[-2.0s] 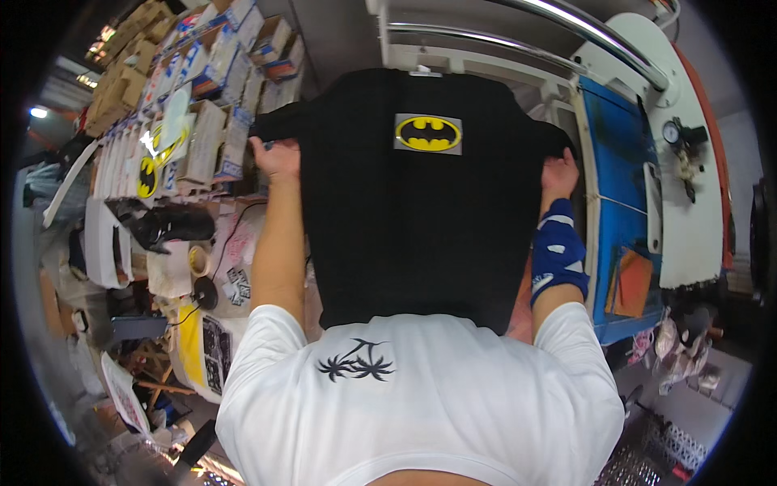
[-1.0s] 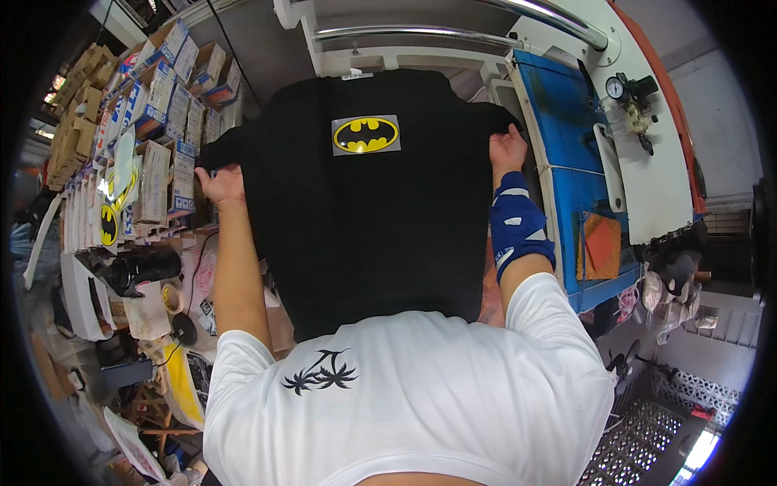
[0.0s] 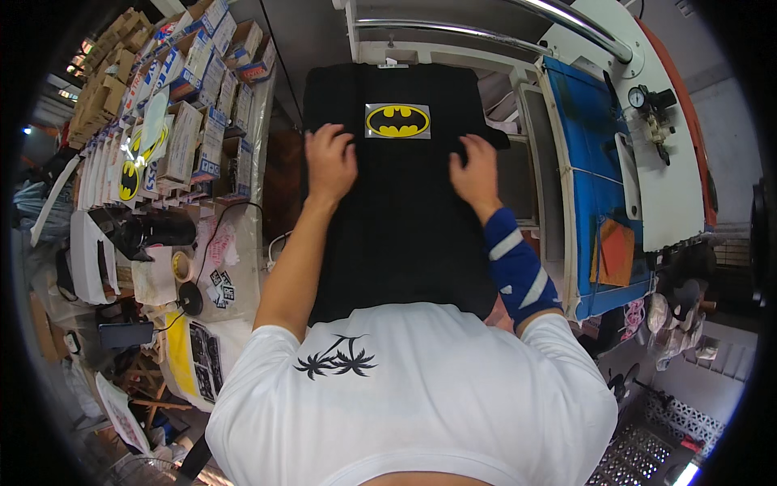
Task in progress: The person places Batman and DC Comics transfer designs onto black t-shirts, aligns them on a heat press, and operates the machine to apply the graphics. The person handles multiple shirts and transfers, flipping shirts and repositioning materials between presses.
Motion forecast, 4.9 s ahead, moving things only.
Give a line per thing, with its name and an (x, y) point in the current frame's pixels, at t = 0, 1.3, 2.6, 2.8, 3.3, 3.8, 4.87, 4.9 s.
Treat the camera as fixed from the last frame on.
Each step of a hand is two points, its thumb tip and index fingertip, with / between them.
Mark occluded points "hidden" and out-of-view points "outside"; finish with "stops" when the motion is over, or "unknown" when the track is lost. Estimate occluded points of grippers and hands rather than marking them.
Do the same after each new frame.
heat press head with blue plate: (619, 168) (619, 168) (619, 168) (619, 168) (619, 168) (621, 167) (510, 175) (502, 175)
left hand: (350, 147)/(350, 136) (369, 149)/(368, 135) (365, 162)/(364, 145) (365, 157)/(363, 142) (462, 382)/(479, 401) outside (329, 333)/(328, 330) (328, 335)/(327, 332)
right hand: (455, 156)/(463, 138) (421, 159)/(425, 136) (420, 153)/(425, 138) (419, 150)/(426, 134) (528, 195)/(530, 187) (648, 241)/(660, 248) (542, 255)/(624, 248) (531, 256)/(625, 245)

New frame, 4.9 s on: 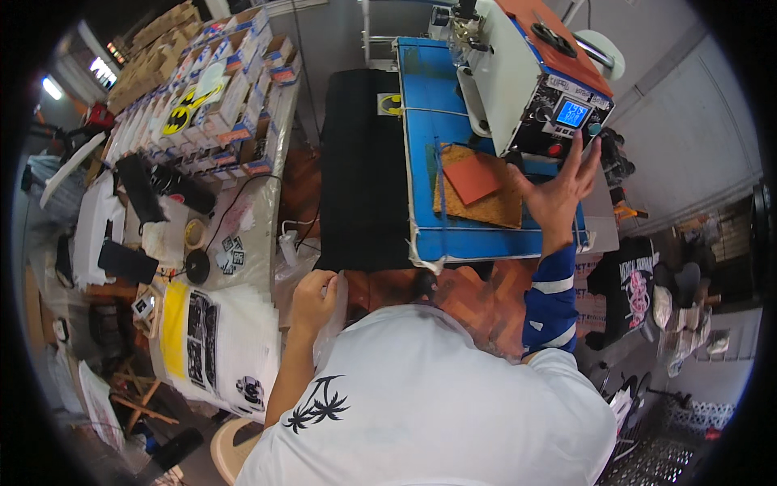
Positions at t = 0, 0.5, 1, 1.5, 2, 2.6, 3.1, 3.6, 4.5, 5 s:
heat press head with blue plate: (483, 128) (430, 161) (416, 336) stops
black t-shirt with Batmobile print: hidden outside outside outside outside (374, 473) outside outside stops
left hand: (335, 280)/(334, 278) (333, 325)/(334, 323) (392, 409)/(394, 408) outside outside outside outside outside outside outside
right hand: (513, 165)/(579, 131) (447, 158)/(505, 108) (309, 205)/(295, 182) (376, 463)/(370, 461) outside (331, 442)/(331, 431) outside outside outside outside

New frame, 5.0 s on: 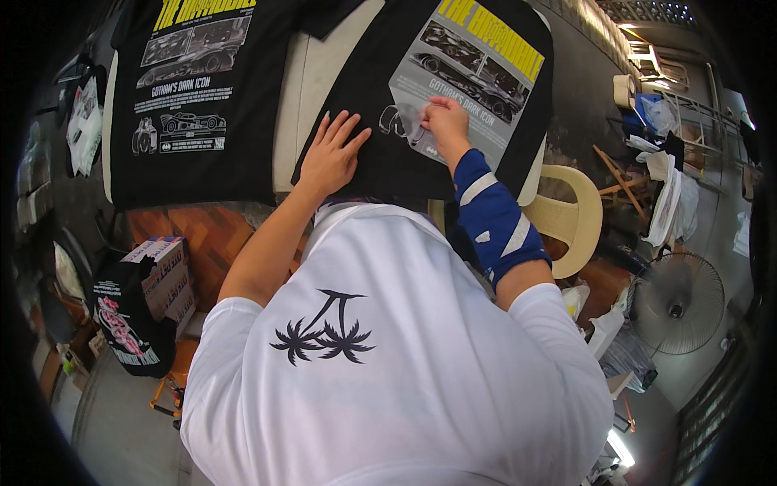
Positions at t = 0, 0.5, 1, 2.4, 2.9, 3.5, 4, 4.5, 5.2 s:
black t-shirt with Batmobile print: (449, 97) (449, 97) (449, 97) (449, 97) (406, 71) (437, 94) (462, 133) (470, 159) (506, 329)
large translucent transfer film: (467, 83) (465, 89) (456, 97) (611, 184) (411, 311) (420, 349) (445, 345) (448, 320) hidden
left hand: (351, 153)/(370, 129) (377, 149)/(393, 130) (409, 140)/(422, 115) (403, 121)/(416, 97) outside (449, 60)/(450, 36) (495, 126)/(495, 106) (525, 148)/(518, 124) (545, 402)/(547, 397)
right hand: (425, 109)/(428, 101) (466, 108)/(473, 100) (472, 116)/(472, 112) (627, 258)/(629, 255) (339, 332)/(345, 330) (389, 349)/(395, 349) (438, 343)/(441, 341) (436, 317)/(438, 312) (454, 314)/(469, 314)

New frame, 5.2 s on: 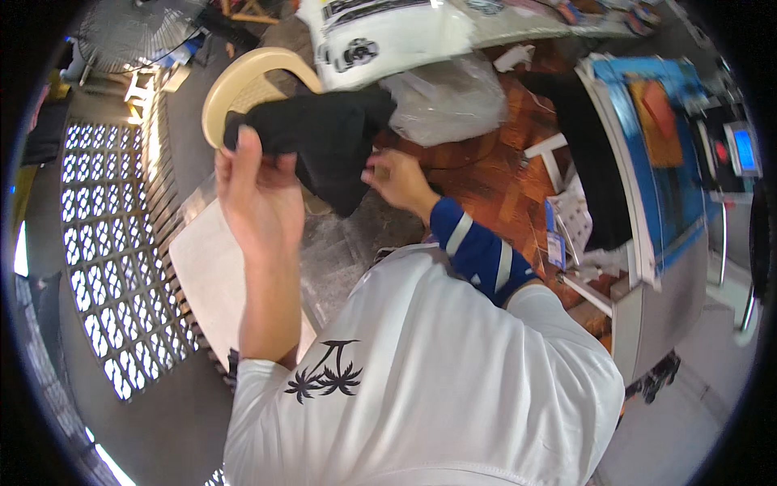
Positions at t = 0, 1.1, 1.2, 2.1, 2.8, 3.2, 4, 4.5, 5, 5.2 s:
black t-shirt with Batmobile print: (322, 140) (676, 411) (655, 456) (689, 369) (652, 405) (703, 354) (648, 336) (656, 340) stops
small clear backing film: hidden hidden hidden hidden hidden hidden (704, 306) (671, 320) (665, 315) (663, 312)
right hand: (365, 189)/(368, 157) (580, 431)/(595, 424) outside/(609, 476) (624, 442)/(631, 437) (596, 474)/(606, 468) unknown

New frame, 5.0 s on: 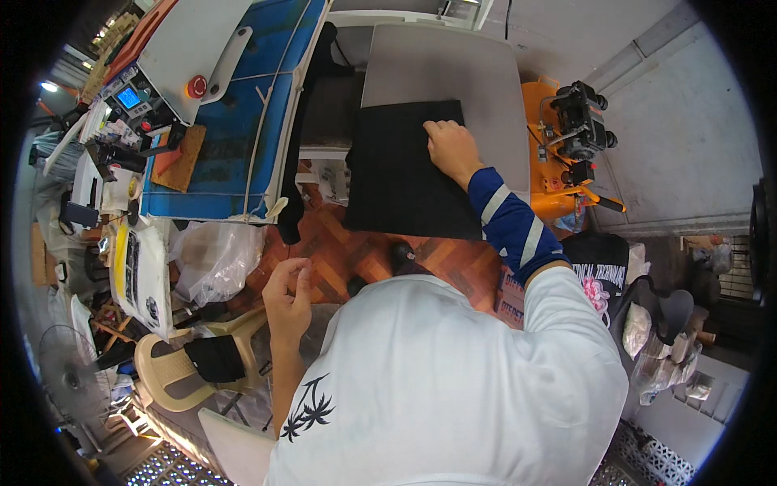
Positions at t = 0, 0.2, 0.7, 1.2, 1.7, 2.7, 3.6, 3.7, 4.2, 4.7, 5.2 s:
black t-shirt with Batman logo transfer: (299, 140) (299, 140) (299, 140) (299, 140) (299, 140) (299, 140) (188, 82) (180, 33) (210, 105) (259, 109) (272, 90)
yellow Batman logo transfer: hidden hidden hidden hidden (253, 66) (253, 66) (262, 47) (263, 45) (268, 35) (313, 53) (333, 29)
heat press head with blue plate: (216, 85) (216, 85) (221, 80) (232, 88) (344, 73) (485, 85) (443, 76) stops
small clear backing film: (435, 123) (432, 126) (452, 164) (421, 197) hidden hidden hidden hidden hidden hidden hidden
left hand: (302, 271)/(305, 264) (290, 258)/(290, 250) (178, 135)/(156, 131) (217, 129)/(183, 128) (178, 237)/(181, 232) (181, 210)/(200, 206) (128, 91)/(139, 83) (108, 67)/(117, 55) (157, 178)/(160, 181) (217, 64)/(218, 62) (232, 36)/(231, 41)
right hand: (431, 140)/(429, 128) (434, 133)/(431, 124) (463, 160)/(460, 155) (433, 194)/(434, 183) (383, 74)/(438, 37) (559, 82)/(600, 102) (336, 4)/(335, 3) outside (334, 152)/(363, 142) (342, 43)/(341, 50) (365, 9)/(366, 16)

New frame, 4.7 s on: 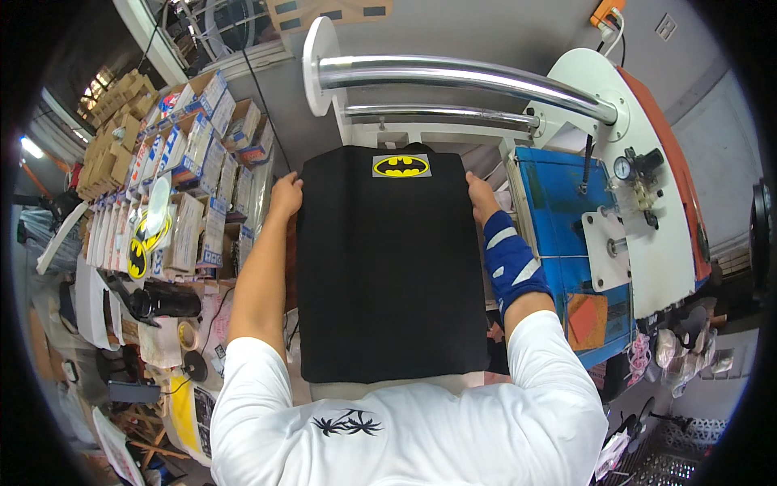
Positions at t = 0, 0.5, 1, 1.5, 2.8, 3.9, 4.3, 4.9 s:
black t-shirt with Batman logo transfer: (388, 255) (401, 239) (404, 237) (403, 237) (408, 242) stops
yellow Batman logo transfer: (401, 165) (421, 137) (417, 156) (418, 154) hidden hidden hidden hidden
small DC logo transfer: hidden hidden hidden hidden hidden (223, 361) (255, 361) (326, 355)
left hand: (299, 179)/(296, 174) (317, 141)/(313, 147) (355, 160)/(351, 156) (493, 308)/(488, 299) (324, 316)/(319, 314) (241, 360)/(239, 356) (230, 354)/(222, 359) (253, 342)/(251, 351)
right hand: (464, 170)/(457, 176) (486, 131)/(485, 138) (458, 150)/(457, 166) (463, 162)/(462, 165) (490, 293)/(486, 304) (457, 322)/(462, 308) (432, 349)/(437, 343) (423, 355)/(423, 351)

